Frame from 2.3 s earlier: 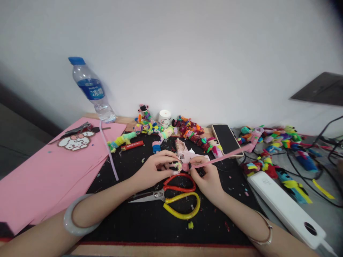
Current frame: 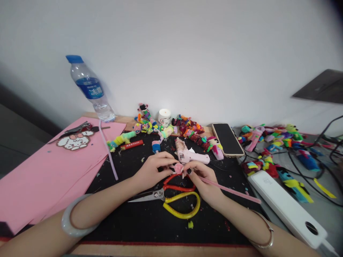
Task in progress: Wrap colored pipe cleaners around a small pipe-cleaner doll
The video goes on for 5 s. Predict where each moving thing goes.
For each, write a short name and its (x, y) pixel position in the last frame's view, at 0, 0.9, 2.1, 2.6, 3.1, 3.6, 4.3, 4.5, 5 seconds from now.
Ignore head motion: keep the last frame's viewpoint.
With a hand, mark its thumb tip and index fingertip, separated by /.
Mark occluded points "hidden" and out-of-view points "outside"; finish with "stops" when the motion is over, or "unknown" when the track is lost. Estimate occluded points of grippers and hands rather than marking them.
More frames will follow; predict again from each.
pink pipe cleaner with coiled end: (215, 185) (215, 189) (212, 194) (213, 194) (212, 196) (213, 191) (213, 193) stops
left hand: (173, 170)/(181, 165) (176, 170)/(177, 166) (175, 170)/(176, 170) (176, 169)/(176, 171) (176, 170)/(177, 168) (177, 169)/(179, 162) (180, 171)/(180, 163) (180, 174)/(178, 164) (180, 173)/(180, 159)
right hand: (188, 170)/(183, 173) (189, 174)/(178, 164) (188, 175)/(176, 164) (189, 175)/(176, 164) (188, 177)/(178, 163) (188, 176)/(189, 171) (188, 174)/(187, 175) stops

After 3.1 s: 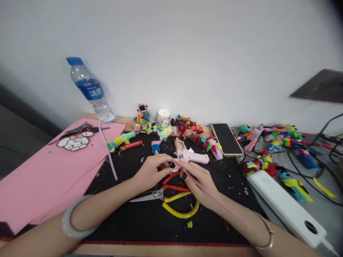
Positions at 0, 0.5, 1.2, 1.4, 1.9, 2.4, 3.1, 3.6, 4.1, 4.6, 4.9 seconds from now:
pink pipe cleaner with coiled end: (210, 195) (211, 190) (211, 192) (212, 193) (212, 192) (215, 182) (209, 186) (199, 149) (185, 135) (192, 143) (180, 130)
left hand: (174, 169)/(175, 167) (175, 168)/(178, 162) (178, 171)/(178, 163) (178, 173)/(177, 163) (178, 172)/(178, 159) (177, 169)/(179, 160) (177, 168)/(179, 161) (172, 157)/(174, 154) (163, 147)/(167, 147) (162, 147)/(167, 150) (158, 143)/(163, 146)
right hand: (186, 176)/(176, 162) (186, 175)/(187, 171) (186, 173)/(185, 174) (185, 173)/(185, 175) (186, 174)/(185, 174) (188, 173)/(185, 179) (186, 175)/(182, 179) (186, 174)/(180, 173) (194, 164)/(188, 151) (194, 163)/(190, 151) (192, 162)/(188, 154)

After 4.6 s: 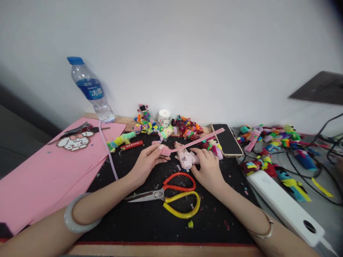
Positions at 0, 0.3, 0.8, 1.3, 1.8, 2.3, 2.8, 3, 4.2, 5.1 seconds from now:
pink pipe cleaner with coiled end: (193, 143) (181, 130) (174, 124) (184, 131) (186, 133) (187, 133) (183, 130) (183, 130) (174, 125) (171, 124)
pale pink hot glue gun: (185, 157) (188, 157) (192, 162) stops
right hand: (195, 163)/(191, 151) (193, 162)/(188, 154) (188, 165)/(189, 163) stops

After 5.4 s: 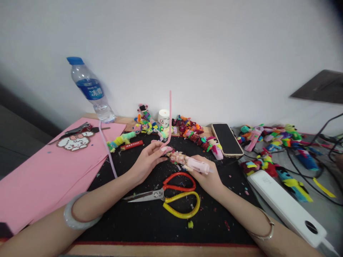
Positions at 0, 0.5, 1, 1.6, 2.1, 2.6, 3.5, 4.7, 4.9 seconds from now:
pink pipe cleaner with coiled end: (170, 124) (170, 124) (172, 125) (177, 128) (187, 136) (189, 136) (178, 127) (169, 121) (166, 120)
left hand: (166, 149)/(166, 148) (166, 148)/(165, 148) (165, 148)/(166, 148) (166, 149)/(167, 149) (166, 149)/(168, 150) (166, 149)/(168, 151) (165, 148)/(168, 148) (162, 145)/(163, 144) (160, 143)/(160, 142)
right hand: (187, 167)/(187, 165) (187, 167)/(187, 165) (188, 166)/(189, 166) (188, 165)/(189, 164) (189, 165)/(189, 165) (188, 165)/(189, 166) (187, 168)/(188, 167) (189, 164)/(188, 162) (193, 162)/(190, 155)

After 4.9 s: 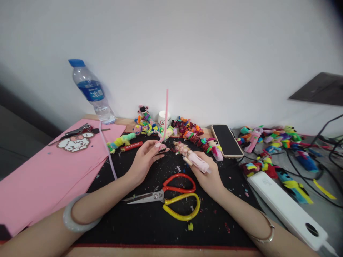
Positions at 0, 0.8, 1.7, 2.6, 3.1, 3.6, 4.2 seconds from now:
pink pipe cleaner with coiled end: (166, 121) (202, 152) (208, 176) (198, 194) (198, 193) (210, 177) (210, 180)
small yellow-green pipe-cleaner doll piece: hidden (171, 158) (173, 161) (174, 161) (174, 162) (173, 164) (172, 166)
left hand: (160, 144)/(160, 143) (174, 164)/(171, 157) (175, 165)/(173, 159) (176, 162)/(175, 158) (176, 161)/(175, 159) (176, 172)/(176, 162) (175, 171)/(180, 165)
right hand: (192, 164)/(190, 157) (193, 167)/(190, 155) (191, 169)/(189, 175) (183, 180)/(178, 181) (185, 179)/(180, 181) (193, 171)/(190, 177) (192, 172)/(189, 179)

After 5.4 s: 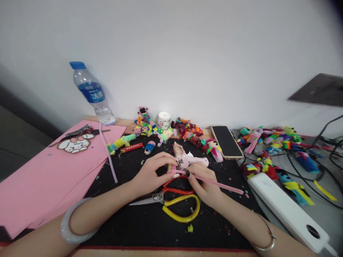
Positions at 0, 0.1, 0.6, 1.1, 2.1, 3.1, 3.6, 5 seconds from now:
pink pipe cleaner with coiled end: (206, 180) (206, 181) (204, 190) (203, 166) (177, 165) (171, 163) (170, 164) (167, 167)
left hand: (176, 173)/(179, 167) (177, 174)/(179, 167) (177, 171)/(178, 168) (176, 167)/(176, 164) (171, 158)/(173, 158) (169, 154)/(169, 153) stops
right hand: (190, 173)/(186, 180) (189, 173)/(186, 180) (187, 178)/(181, 182) (190, 175)/(187, 168) (189, 177)/(177, 168) (186, 182)/(171, 172) (185, 185)/(169, 174) (181, 188)/(167, 175)

